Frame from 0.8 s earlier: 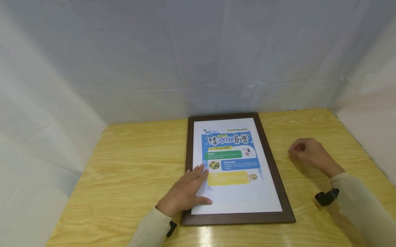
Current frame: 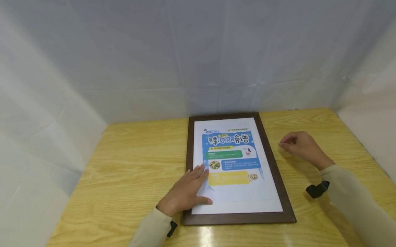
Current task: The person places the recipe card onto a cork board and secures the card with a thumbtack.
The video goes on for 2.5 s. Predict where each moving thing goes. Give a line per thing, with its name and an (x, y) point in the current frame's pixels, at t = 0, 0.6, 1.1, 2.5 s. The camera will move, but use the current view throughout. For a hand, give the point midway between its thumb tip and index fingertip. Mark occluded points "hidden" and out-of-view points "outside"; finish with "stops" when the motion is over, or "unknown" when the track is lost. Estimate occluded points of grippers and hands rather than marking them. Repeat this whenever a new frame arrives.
small metal thumbtack: (280, 144) (273, 141) (267, 139) (245, 126)
right hand: (272, 144) (266, 141) (261, 140) (239, 126)

